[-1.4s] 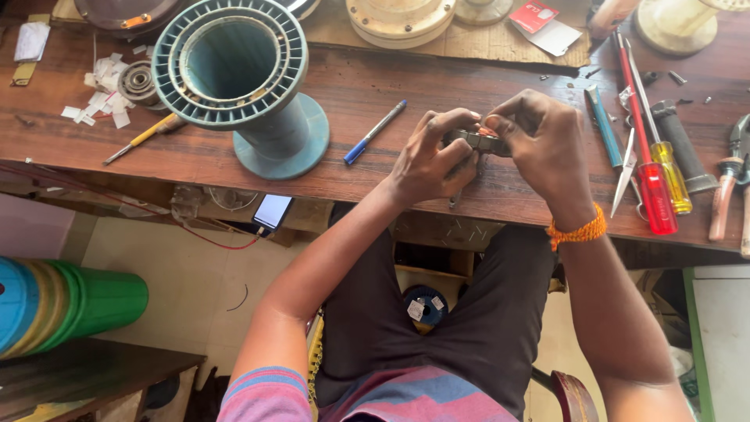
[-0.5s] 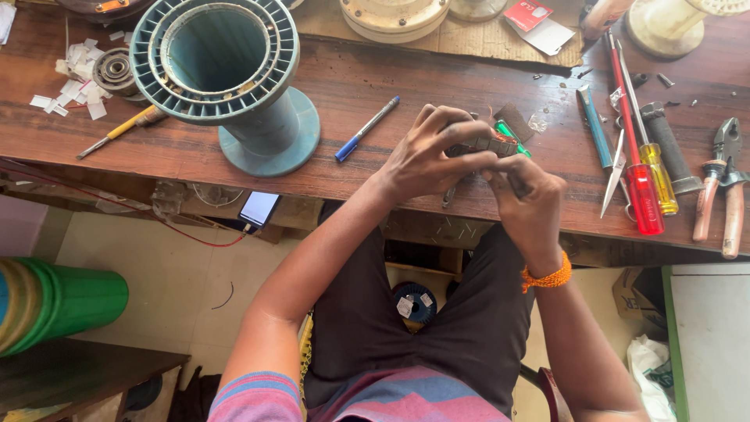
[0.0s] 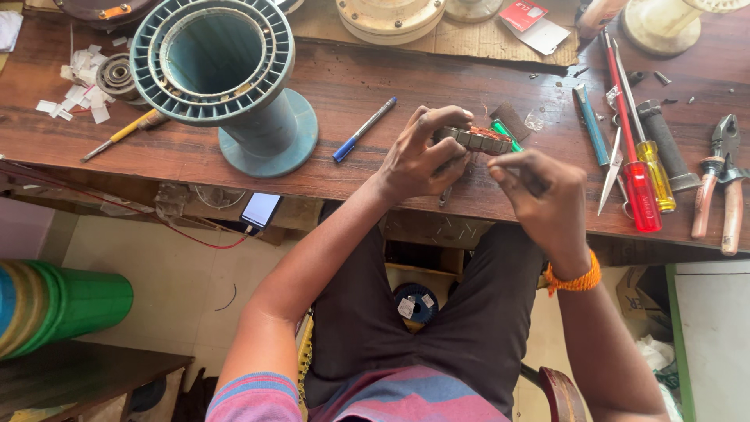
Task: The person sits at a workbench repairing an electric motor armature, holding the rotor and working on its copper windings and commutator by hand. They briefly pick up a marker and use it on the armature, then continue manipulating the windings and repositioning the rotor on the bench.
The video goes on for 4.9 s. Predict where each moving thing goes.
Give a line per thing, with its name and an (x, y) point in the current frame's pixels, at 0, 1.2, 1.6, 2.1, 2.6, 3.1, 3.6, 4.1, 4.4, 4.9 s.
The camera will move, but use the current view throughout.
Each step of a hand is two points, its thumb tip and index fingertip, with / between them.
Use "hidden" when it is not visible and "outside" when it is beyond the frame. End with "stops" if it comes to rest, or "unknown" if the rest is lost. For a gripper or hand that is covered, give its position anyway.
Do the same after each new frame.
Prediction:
motor armature with copper windings: (475, 140) (481, 143) (485, 145) (486, 145) (477, 149) (477, 145) (485, 150) (485, 148) (490, 148) (476, 144)
left hand: (468, 158)/(452, 155) (482, 159)/(466, 140) (471, 159)/(479, 131) (476, 174)/(489, 171) (475, 168)/(459, 164) (479, 166)/(463, 161) (483, 167)/(470, 150) (485, 165)/(476, 150) (484, 172)/(492, 171) (474, 161)/(465, 156)
right hand: (494, 166)/(497, 162) (490, 168)/(494, 164) (483, 179)/(491, 177) (484, 193)/(490, 191) (491, 191)/(495, 187) (494, 114)/(496, 113) (516, 162)/(519, 157) (494, 176)/(498, 170) (495, 187)/(499, 186) (493, 138)/(499, 134)

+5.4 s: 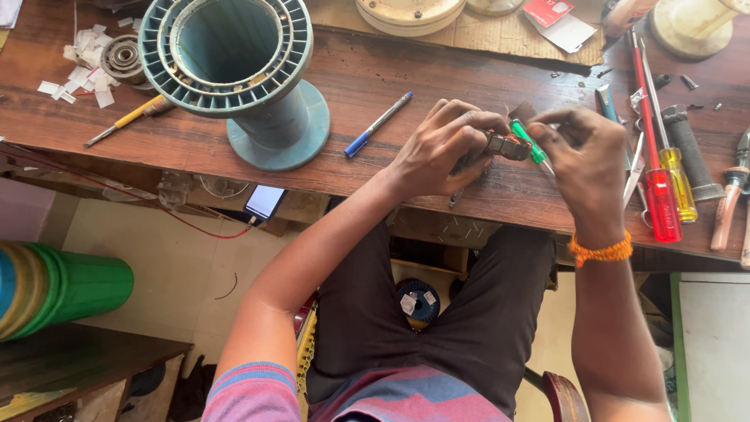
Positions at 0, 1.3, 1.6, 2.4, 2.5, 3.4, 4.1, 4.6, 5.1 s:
motor armature with copper windings: (492, 144) (479, 139) (491, 143) (496, 143) (494, 142) (498, 144) (495, 144) (479, 136) (502, 140)
left hand: (493, 158)/(478, 145) (480, 155)/(469, 150) (487, 159)/(475, 152) (491, 170)/(500, 166) (490, 168)/(495, 165) (485, 158)/(475, 152) (491, 169)/(504, 167) (482, 154)/(470, 150) (496, 161)/(486, 148)
right hand: (529, 125)/(531, 121) (502, 135)/(504, 127) (507, 118)/(507, 114) (495, 183)/(499, 180) (495, 191)/(497, 187) (520, 116)/(522, 115) (496, 186)/(501, 185) (500, 140)/(508, 136) (524, 119)/(527, 118)

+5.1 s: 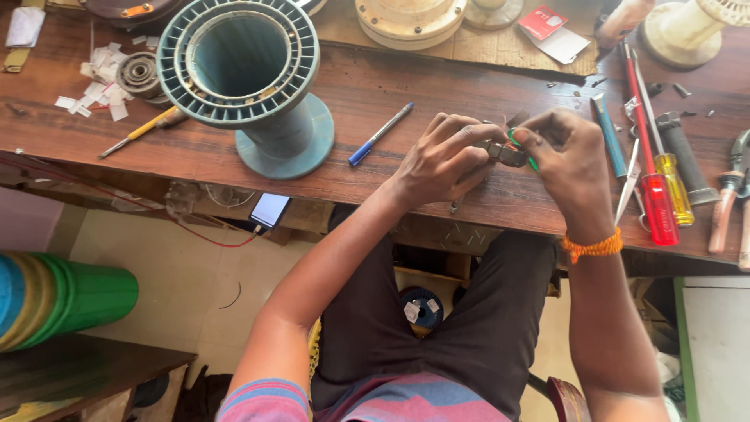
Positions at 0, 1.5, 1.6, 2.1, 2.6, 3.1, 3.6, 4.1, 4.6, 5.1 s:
motor armature with copper windings: (496, 151) (496, 151) (496, 152) (496, 153) (492, 154) (484, 148) (484, 148) (484, 148) (485, 151) (481, 147)
marker pen with blue cap: (381, 134) (381, 134) (381, 134) (381, 134) (381, 134) (393, 128) (471, 272) (518, 234) (586, 179) (570, 169)
left hand: (490, 171)/(480, 159) (486, 170)/(477, 162) (493, 170)/(479, 161) (495, 166)/(493, 153) (493, 176)/(498, 150) (386, 141)/(375, 119) (455, 275)/(450, 257) (425, 345)/(424, 328) (486, 174)/(489, 138) (488, 165)/(497, 138)
right hand: (516, 131)/(519, 130) (519, 131)/(523, 129) (527, 142)/(529, 140) (514, 169)/(520, 166) (491, 201)/(492, 200) (493, 288)/(495, 279) (497, 311)/(456, 271) (597, 353)/(556, 321) (546, 174)/(557, 158) (517, 166)/(525, 153)

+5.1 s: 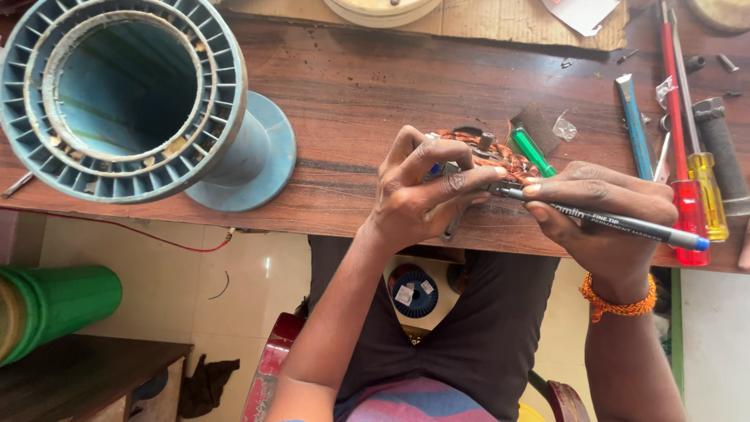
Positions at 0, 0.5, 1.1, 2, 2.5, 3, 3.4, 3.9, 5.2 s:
marker pen with blue cap: (600, 218) (610, 221) (636, 255) (521, 294) (496, 310) (462, 320) (448, 275) (359, 121) (342, 139)
left hand: (490, 194)/(503, 170) (493, 194)/(501, 167) (474, 203)/(476, 169) (451, 274)/(481, 229) (451, 284)/(468, 231) (393, 270)/(386, 220) (415, 293)/(427, 270) (353, 161)/(355, 136) (477, 200)/(469, 196)
right hand: (528, 203)/(539, 186) (529, 204)/(540, 190) (555, 237)/(567, 217) (484, 293)/(480, 270) (450, 313)/(452, 294) (424, 317)/(424, 301) (429, 284)/(437, 261) (536, 259)/(531, 252) (501, 160)/(509, 152)

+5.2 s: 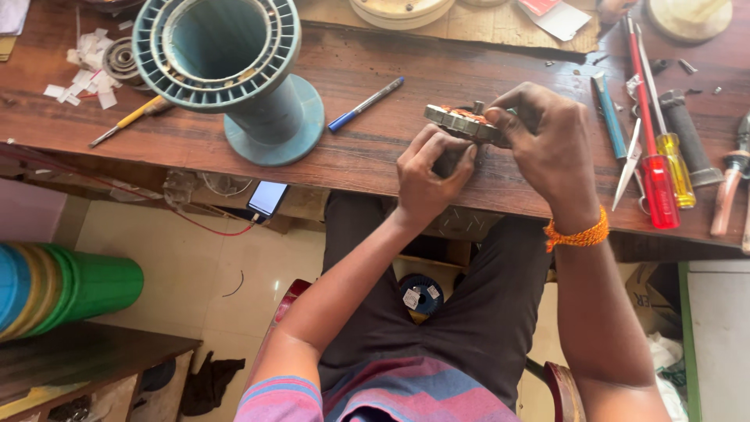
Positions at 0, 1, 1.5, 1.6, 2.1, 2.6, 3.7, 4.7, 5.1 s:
motor armature with copper windings: (469, 125) (481, 133) (479, 131) (480, 130) (475, 128) (483, 133) (473, 129) (485, 136) (482, 133)
left hand: (471, 149)/(464, 145) (486, 153)/(495, 94) (472, 163)/(485, 154) (475, 159)/(481, 151) (471, 146)/(458, 141) (482, 149)/(465, 131) (473, 145)/(459, 139) (485, 152)/(468, 134) (471, 160)/(487, 155)
right hand: (488, 110)/(495, 106) (504, 153)/(507, 148) (473, 186)/(476, 187) (490, 185)/(490, 179) (496, 103)/(500, 102) (531, 135)/(534, 127) (503, 127)/(506, 126) (510, 165)/(510, 159) (479, 174)/(482, 172)

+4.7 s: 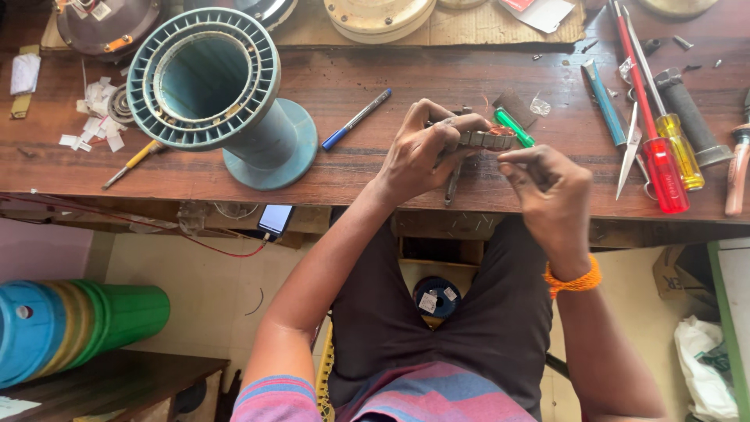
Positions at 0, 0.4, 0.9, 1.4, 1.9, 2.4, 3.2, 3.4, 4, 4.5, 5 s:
left hand: (478, 155)/(457, 140) (465, 164)/(479, 159) (466, 149)/(449, 150) (481, 157)/(458, 141) (472, 153)/(476, 145) (471, 153)/(455, 152) (479, 153)/(456, 139) (478, 152)/(455, 143) (364, 233)/(366, 241) (300, 217)/(274, 175) (302, 187)/(275, 163)
right hand: (504, 166)/(504, 159) (475, 177)/(478, 175) (490, 134)/(497, 130) (505, 124)/(508, 118) (486, 162)/(490, 160) (495, 151)/(504, 151) (505, 144)/(511, 140) (499, 157)/(501, 154) (512, 149)/(513, 150) (497, 158)/(503, 152) (505, 155)/(511, 155)

